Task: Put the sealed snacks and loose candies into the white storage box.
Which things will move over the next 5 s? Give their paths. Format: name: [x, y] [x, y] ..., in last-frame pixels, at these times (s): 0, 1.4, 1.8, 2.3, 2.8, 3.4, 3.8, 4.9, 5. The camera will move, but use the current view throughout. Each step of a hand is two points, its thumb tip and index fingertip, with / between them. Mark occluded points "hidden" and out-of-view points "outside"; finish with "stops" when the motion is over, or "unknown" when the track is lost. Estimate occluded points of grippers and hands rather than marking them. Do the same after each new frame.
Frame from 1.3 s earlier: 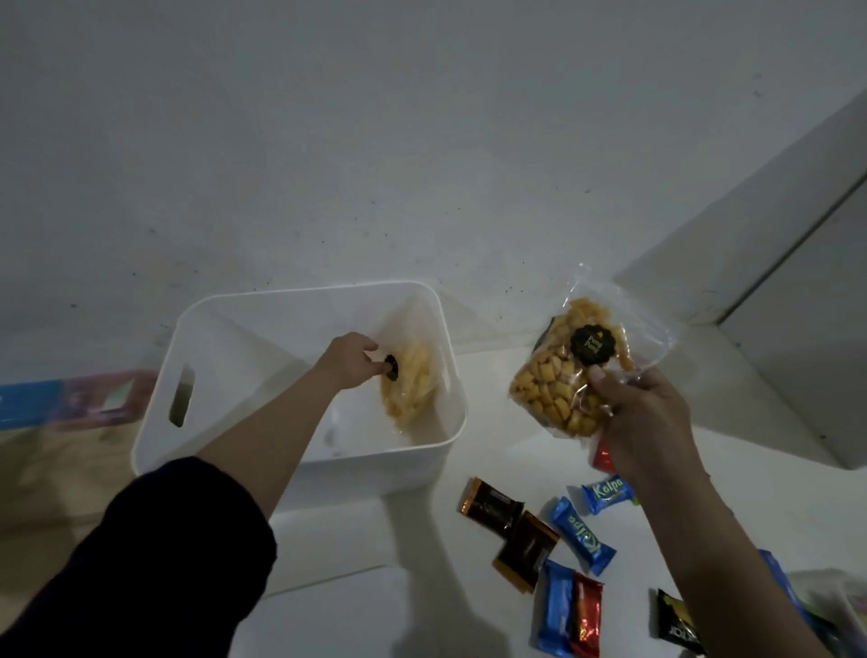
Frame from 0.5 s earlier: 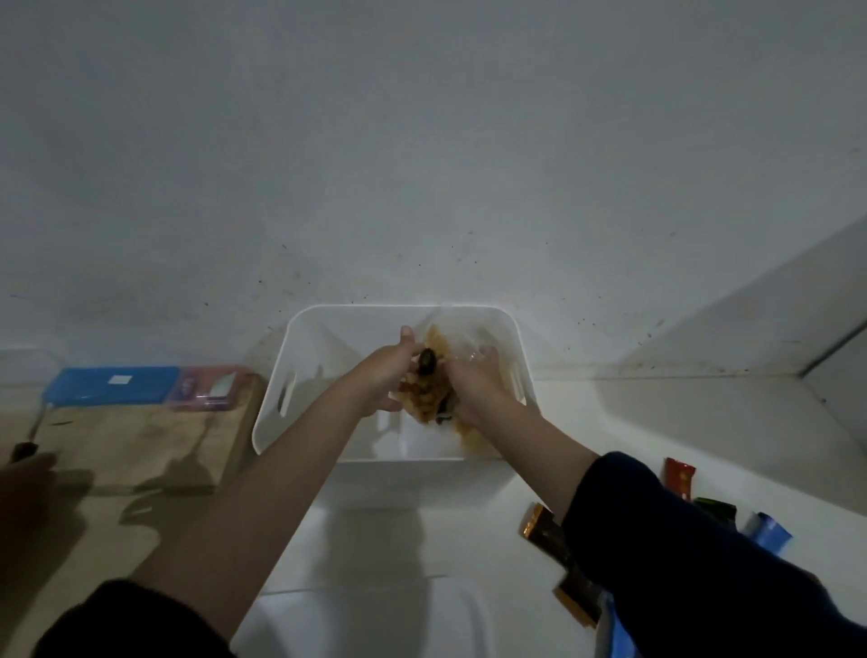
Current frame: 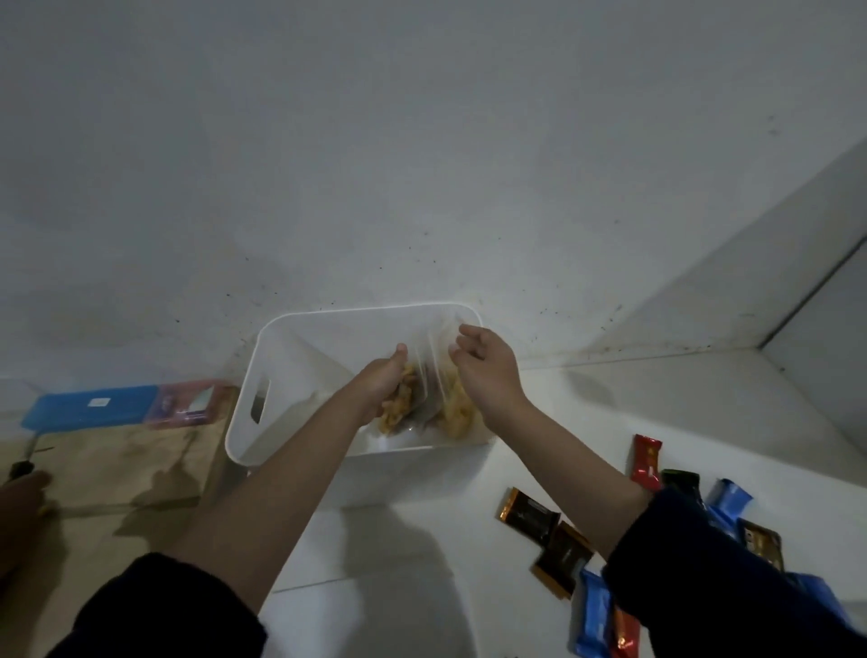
clear tub of light blue packets: hidden outside outside outside [658, 473] [327, 355] [336, 395] stops
clear tub of red and blue packets: hidden outside outside outside [702, 602] [325, 432] [331, 442] hidden hidden
left hand: [404, 340]/[402, 367] outside outside outside [690, 518]/[627, 529] [287, 358]/[278, 383] [308, 413]/[306, 416] [530, 571]/[510, 534] outside/[541, 600]
right hand: [455, 347]/[462, 326] outside outside outside [735, 500]/[723, 516] [328, 364]/[331, 368] [345, 402]/[345, 411] [582, 591]/[583, 540] outside/[650, 601]

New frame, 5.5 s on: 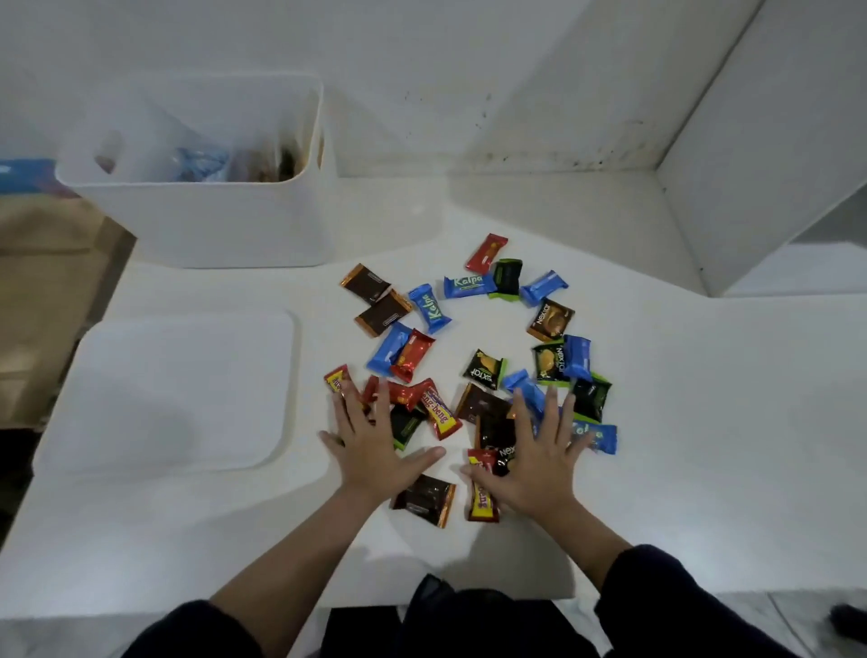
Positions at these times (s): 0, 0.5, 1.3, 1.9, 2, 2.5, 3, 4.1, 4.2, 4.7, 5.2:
handful of red and blue candies: [390, 393] [415, 361] [277, 209] [240, 162] [239, 169] hidden hidden hidden hidden hidden hidden
handful of brown, blue and red candies: [504, 427] [534, 360] [348, 153] [254, 147] [242, 165] hidden hidden hidden hidden hidden hidden
handful of green-black, red and brown candies: hidden hidden [408, 327] [408, 327] [408, 327] [408, 327] [403, 349] [397, 308] [377, 289] [200, 132] hidden
handful of dark brown and blue candies: hidden hidden hidden hidden hidden [537, 379] [537, 379] [495, 269] [460, 227] [252, 128] hidden
left hand: [445, 446]/[382, 377] [460, 394]/[434, 379] [260, 209]/[258, 198] [234, 174]/[221, 129] [227, 165]/[211, 123] [328, 320]/[318, 294] [430, 388]/[381, 302] [404, 297]/[401, 283] [380, 277]/[370, 258] [197, 116]/[155, 93] [250, 165]/[241, 161]
right hand: [464, 460]/[517, 391] [515, 373]/[534, 338] [332, 145]/[345, 136] [219, 116]/[227, 93] [227, 111]/[230, 82] [365, 395]/[429, 354] [489, 394]/[575, 372] [471, 270]/[479, 266] [432, 228]/[438, 224] [197, 122]/[222, 123] [301, 168]/[326, 147]

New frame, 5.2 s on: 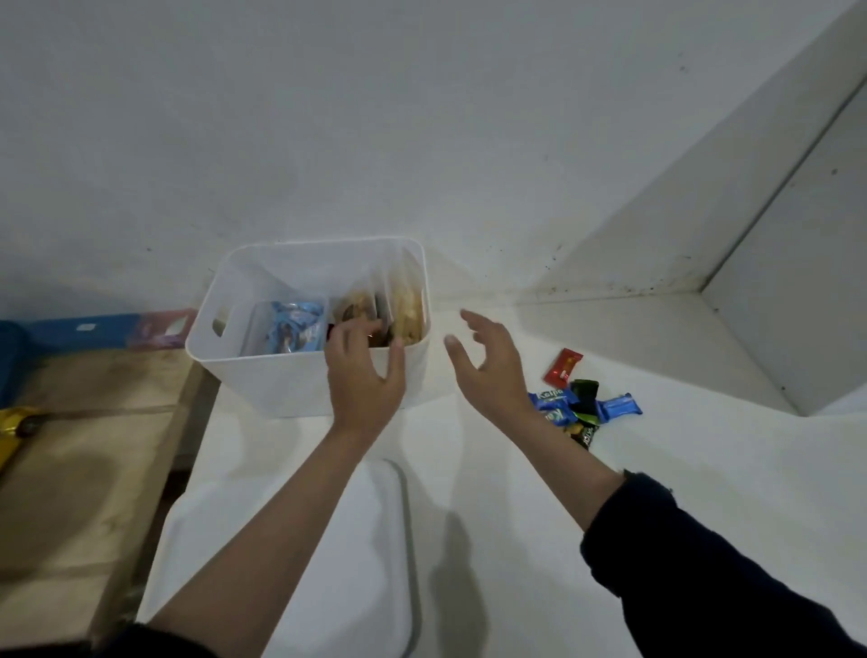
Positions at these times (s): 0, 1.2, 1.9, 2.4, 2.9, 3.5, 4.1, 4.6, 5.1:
white box lid: [284, 563] [284, 563] [284, 563] [284, 563] [284, 563] [283, 593] [257, 530] [276, 311] [302, 293]
handful of blue wrapped candies: [555, 408] [506, 406] [423, 343] [343, 327] [343, 327] [343, 327] [343, 327] hidden hidden
handful of red, green-black and blue candies: [584, 391] [582, 378] [509, 314] hidden hidden hidden hidden hidden hidden
left hand: [397, 338]/[380, 330] [526, 418]/[525, 393] [447, 342]/[433, 320] [333, 287]/[312, 283] [240, 515]/[181, 514] [219, 620]/[136, 648] [147, 585]/[97, 618] [191, 331]/[145, 336] [237, 307]/[179, 318]
right hand: [448, 338]/[460, 314] [564, 410]/[556, 382] [474, 299]/[476, 303] [355, 254]/[376, 257] [380, 493]/[413, 460] [376, 561]/[410, 540] [368, 509]/[411, 467] [370, 313]/[406, 282] [393, 292]/[413, 279]

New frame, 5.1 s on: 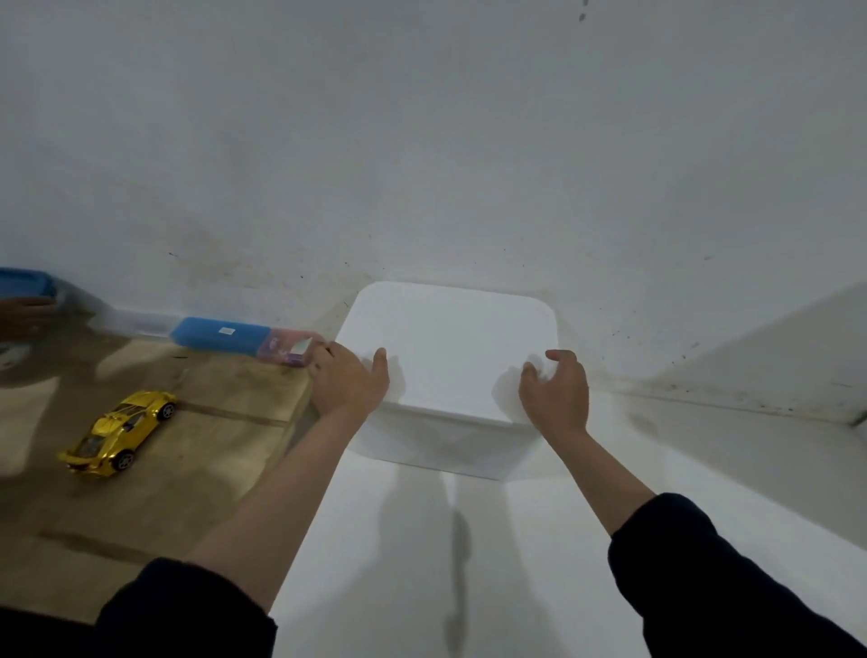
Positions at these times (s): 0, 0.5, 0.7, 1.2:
left hand: [379, 350]/[324, 347] [387, 356]/[333, 351] [395, 359]/[336, 355] [402, 362]/[339, 356]
right hand: [529, 366]/[549, 355] [539, 367]/[558, 350] [543, 375]/[563, 353] [544, 380]/[562, 358]

